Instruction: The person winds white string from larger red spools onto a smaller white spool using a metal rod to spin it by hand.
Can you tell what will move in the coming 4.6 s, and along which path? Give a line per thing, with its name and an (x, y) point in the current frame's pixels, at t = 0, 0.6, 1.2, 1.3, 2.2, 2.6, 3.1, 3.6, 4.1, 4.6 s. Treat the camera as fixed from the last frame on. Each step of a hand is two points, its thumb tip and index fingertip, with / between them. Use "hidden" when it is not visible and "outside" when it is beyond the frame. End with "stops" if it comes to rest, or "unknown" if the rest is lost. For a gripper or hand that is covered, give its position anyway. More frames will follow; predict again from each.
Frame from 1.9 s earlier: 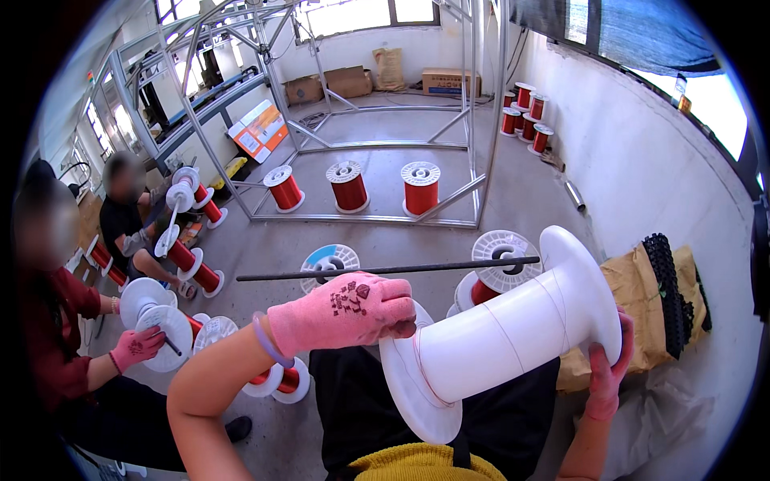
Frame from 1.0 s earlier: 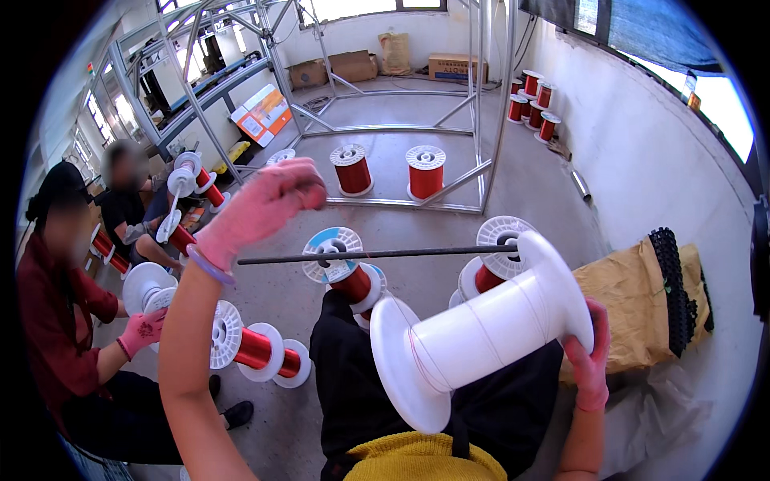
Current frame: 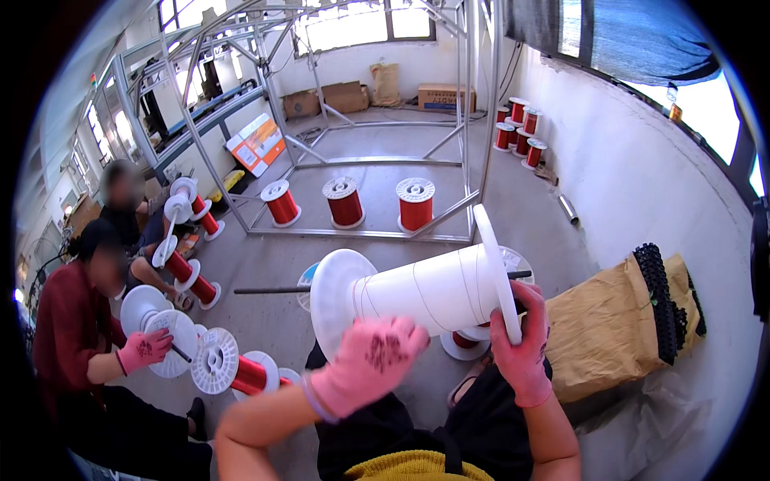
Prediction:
white plastic spool with thin red wire: (421, 297) (441, 298) (457, 290) (459, 287) (454, 314) (451, 317) (454, 321) (456, 325) (464, 321) (478, 356)
left hand: (417, 346)/(410, 342) (406, 305)/(400, 297) (395, 370)/(392, 364) (408, 396)/(403, 391) (391, 316)/(386, 310) (392, 317)/(396, 286) (379, 350)/(400, 313) (367, 353)/(408, 335) (360, 358)/(391, 344) (374, 377)/(390, 373)
right hand: (495, 313)/(511, 283) (513, 317)/(532, 286) (541, 304)/(556, 282) (542, 300)/(555, 280) (535, 323)/(548, 286) (536, 335)/(551, 300) (543, 341)/(562, 304) (557, 307)/(568, 264) (561, 283)/(563, 245) (600, 221)/(578, 211)

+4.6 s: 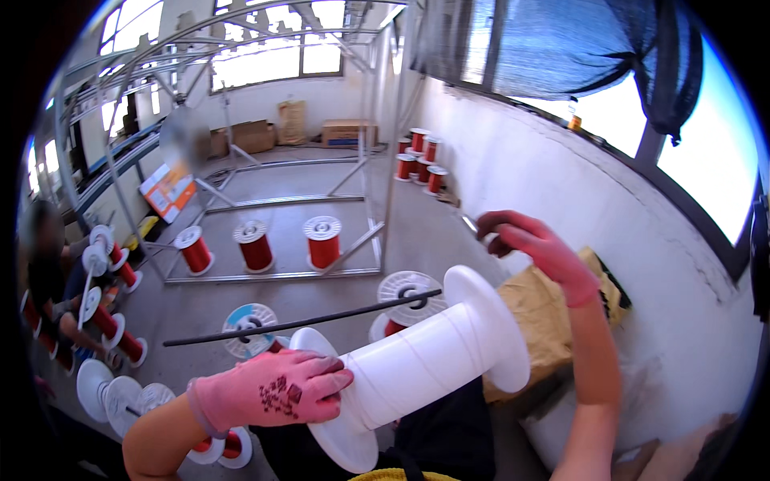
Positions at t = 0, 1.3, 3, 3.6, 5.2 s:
white plastic spool with thin red wire: (411, 367) (344, 251) (351, 244) (344, 178) (362, 158)
left hand: (321, 401)/(335, 394) (286, 315)/(290, 298) (273, 314)/(277, 308) (300, 225)/(301, 210) (312, 220)/(314, 204)
right hand: (504, 233)/(483, 228) (486, 210)/(468, 205) (391, 143)/(377, 140) (379, 157)/(364, 160) (382, 177)/(367, 179)

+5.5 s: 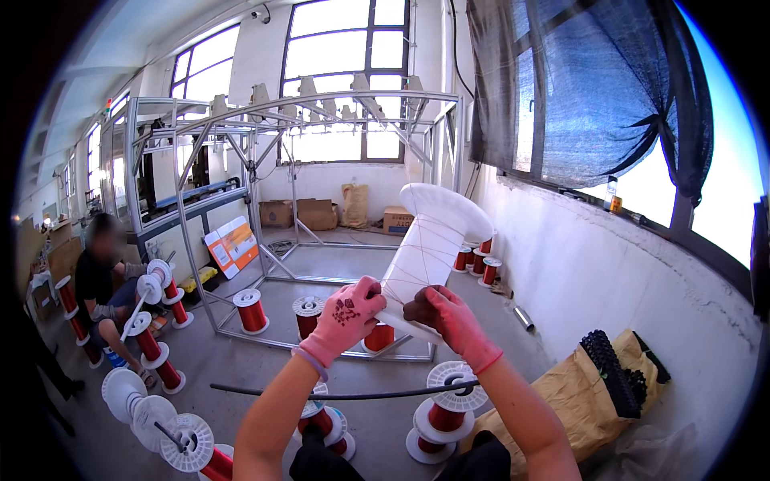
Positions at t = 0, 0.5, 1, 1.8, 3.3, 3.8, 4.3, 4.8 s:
white plastic spool with thin red wire: (422, 262) (410, 258) (402, 292) (354, 262) (397, 231) (363, 227) (417, 279) (449, 369)
left hand: (373, 318)/(379, 306) (360, 307)/(365, 293) (357, 323)/(361, 312) (317, 343)/(313, 329) (375, 295)/(371, 281) (348, 300)/(343, 286) (332, 338)/(335, 328) (355, 375)/(377, 379)
right hand: (430, 288)/(419, 295) (435, 279)/(415, 273) (394, 201)/(372, 185) (444, 294)/(433, 296) (486, 248)/(465, 228) (499, 236)/(483, 232) (453, 237)/(449, 234) (413, 270)/(412, 285)

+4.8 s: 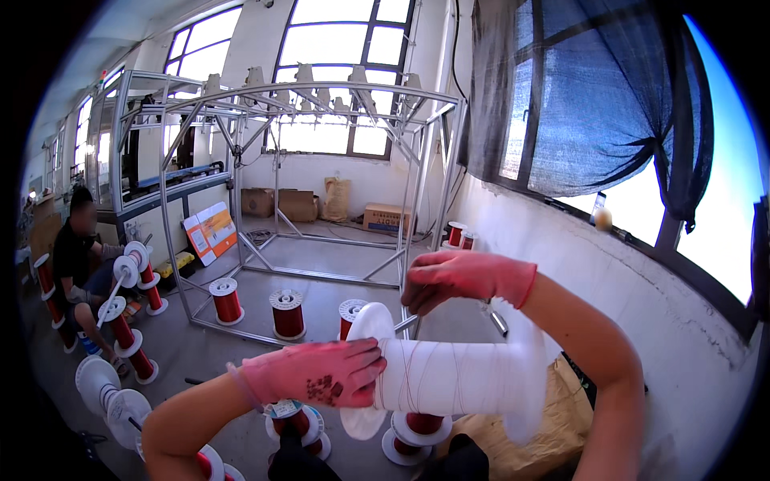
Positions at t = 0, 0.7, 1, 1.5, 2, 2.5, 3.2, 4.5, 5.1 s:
white plastic spool with thin red wire: (443, 376) (419, 256) (419, 298) (344, 269) (384, 389) (348, 328) (362, 385) (422, 420) (426, 421)
left hand: (344, 379)/(368, 385) (364, 307)/(370, 295) (372, 326)/(375, 316) (322, 344)/(318, 328) (297, 407)/(308, 398) (283, 367)/(290, 357) (282, 402)/(296, 391) (345, 422)/(371, 416) (340, 403)/(362, 378)
right hand: (412, 273)/(409, 288) (451, 259)/(432, 237) (474, 236)/(470, 201) (456, 311)/(441, 303) (417, 283)/(407, 293) (460, 300)/(442, 299) (397, 308)/(388, 305) (476, 401)/(474, 393) (483, 398)/(482, 388)

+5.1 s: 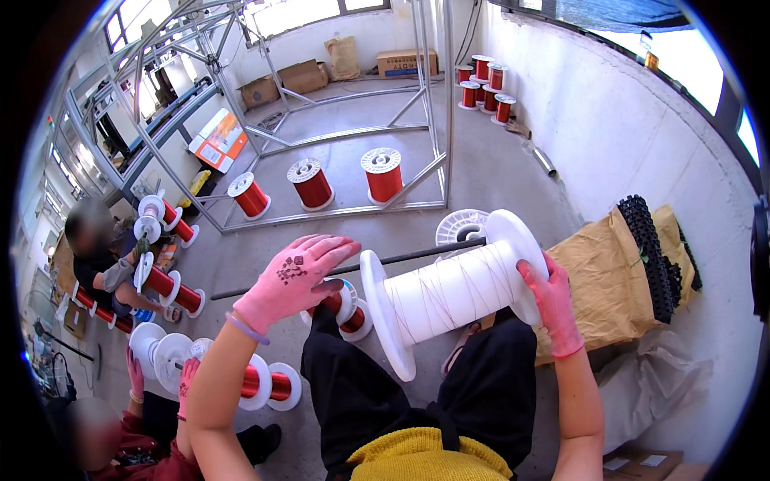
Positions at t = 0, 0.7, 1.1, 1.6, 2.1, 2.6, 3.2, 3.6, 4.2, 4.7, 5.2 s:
white plastic spool with thin red wire: (450, 293) (439, 305) (455, 332) (450, 349) (454, 340) (449, 254) (333, 257) (342, 246) (363, 236) (349, 216) (329, 234)
left hand: (338, 285)/(357, 248) (328, 276)/(342, 251) (359, 318)/(397, 294) (365, 365)/(396, 329) (355, 344)/(365, 347) (338, 333)/(333, 305) (324, 356)/(312, 311) (309, 325)/(304, 304) (326, 303)/(331, 297) (346, 370)/(335, 366) (385, 340)/(384, 339)
right hand: (521, 264)/(520, 248) (532, 258)/(527, 243) (561, 271)/(559, 246) (554, 282)/(545, 250) (559, 280)/(561, 242) (541, 234)/(539, 205) (434, 187)/(424, 185) (447, 209)/(435, 169) (472, 210)/(463, 173) (438, 197)/(437, 155) (423, 171)/(409, 171)

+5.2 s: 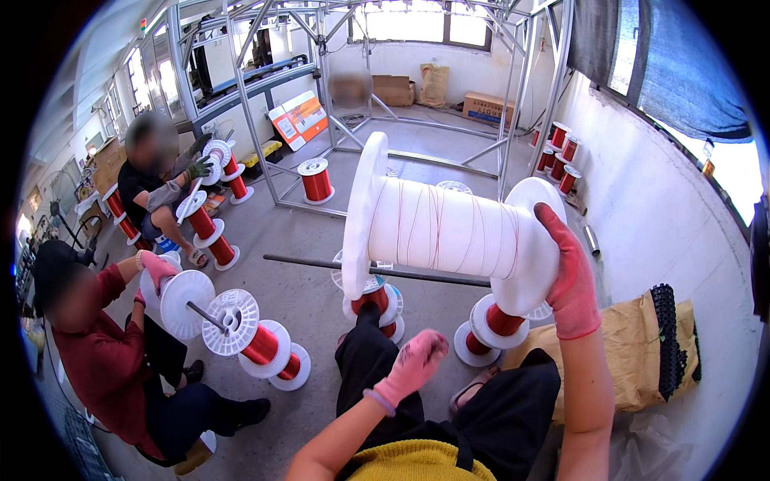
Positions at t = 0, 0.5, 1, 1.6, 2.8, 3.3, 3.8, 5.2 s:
white plastic spool with thin red wire: (449, 232) (429, 229) (448, 229) (456, 304) (474, 351) (478, 349) (484, 349) (478, 316)
left hand: (438, 346)/(438, 345) (483, 316)/(487, 313) (473, 353)/(475, 348) (462, 280)/(465, 278) (469, 326)/(471, 325) (464, 326)/(463, 324) (469, 325)/(474, 326) (467, 357)/(485, 287)
right hand: (546, 209)/(527, 206) (544, 205)/(520, 207) (513, 210)/(525, 192) (516, 307)/(531, 266) (519, 369)/(535, 337) (525, 368)/(542, 335) (530, 374)/(548, 335) (518, 343)/(543, 310)

